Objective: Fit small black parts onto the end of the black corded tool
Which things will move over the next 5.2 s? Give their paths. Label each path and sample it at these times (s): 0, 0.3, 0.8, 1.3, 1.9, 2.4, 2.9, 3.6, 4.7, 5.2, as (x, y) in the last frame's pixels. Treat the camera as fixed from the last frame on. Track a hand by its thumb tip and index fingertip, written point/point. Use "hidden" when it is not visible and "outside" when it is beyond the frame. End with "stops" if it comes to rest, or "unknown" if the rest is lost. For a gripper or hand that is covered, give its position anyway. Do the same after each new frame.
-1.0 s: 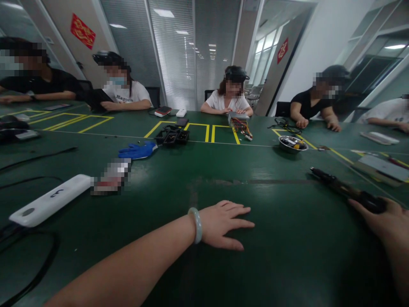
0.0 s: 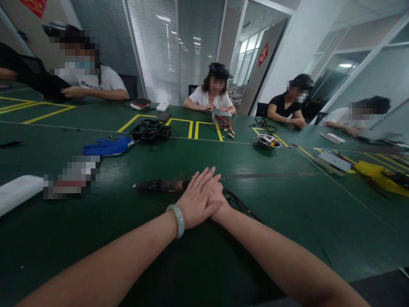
black corded electric screwdriver: (174, 186) (167, 191) (168, 191) (175, 193) (174, 192) (176, 191) (176, 192) (174, 193) (173, 195) (172, 198)
left hand: (220, 202)/(221, 177) (214, 190)/(215, 172) (213, 194)/(211, 188) (219, 201)/(218, 197) (217, 197)/(216, 194) (217, 198)/(216, 193) (216, 200)/(220, 188) (211, 200)/(213, 186) (215, 202)/(216, 197) (216, 203)/(216, 199)
right hand: (200, 190)/(198, 175) (212, 196)/(210, 178) (233, 189)/(234, 192) (238, 165)/(238, 167) (231, 198)/(233, 199) (223, 216)/(226, 214) (224, 207)/(226, 205) (218, 200)/(214, 193) (220, 201)/(219, 197) (220, 202)/(219, 199)

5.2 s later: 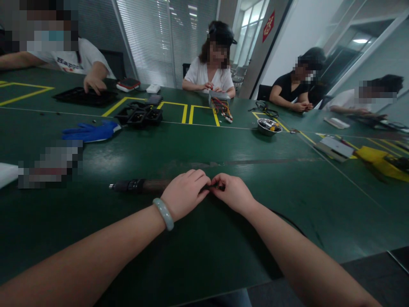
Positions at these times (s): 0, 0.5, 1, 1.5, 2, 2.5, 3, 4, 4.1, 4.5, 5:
right hand: (213, 190)/(213, 186) (220, 188)/(214, 186) (219, 195)/(220, 193) (224, 193)/(218, 191) (216, 183)/(217, 182) (214, 187)/(214, 186) (214, 187)/(215, 187) (213, 186)/(213, 186) stops

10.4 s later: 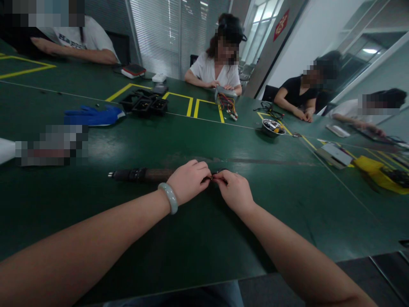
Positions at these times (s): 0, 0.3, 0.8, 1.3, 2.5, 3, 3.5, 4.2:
right hand: (217, 179)/(215, 178) (217, 178)/(215, 177) (217, 180)/(217, 179) (218, 180)/(216, 178) (212, 181)/(212, 177) (225, 177)/(217, 176) (221, 185)/(223, 185) (218, 179)/(220, 179)

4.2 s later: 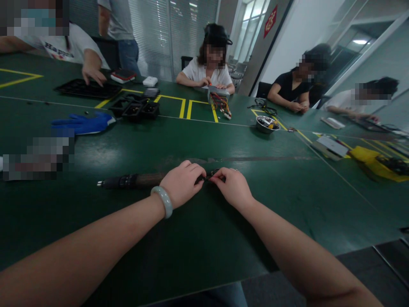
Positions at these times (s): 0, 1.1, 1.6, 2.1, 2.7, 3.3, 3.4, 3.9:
right hand: (213, 179)/(215, 180) (211, 178)/(213, 181) (210, 178)/(212, 181) (210, 177)/(211, 174) (210, 177)/(210, 176) (210, 177)/(205, 173) (210, 177)/(204, 174) (212, 180)/(210, 172)

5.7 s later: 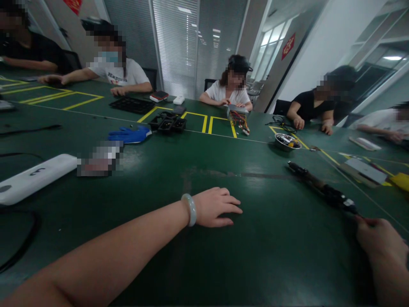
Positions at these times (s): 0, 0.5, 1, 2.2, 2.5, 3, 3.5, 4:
black corded electric screwdriver: (321, 187) hidden hidden (175, 190) (174, 190) (179, 192) (184, 193) (184, 193)
left hand: (232, 224)/(244, 213) (233, 224)/(245, 210) (232, 224)/(246, 211) (224, 195)/(224, 175) (224, 195)/(220, 184) (227, 193)/(220, 192) (230, 197)/(225, 193) (228, 197)/(225, 193)

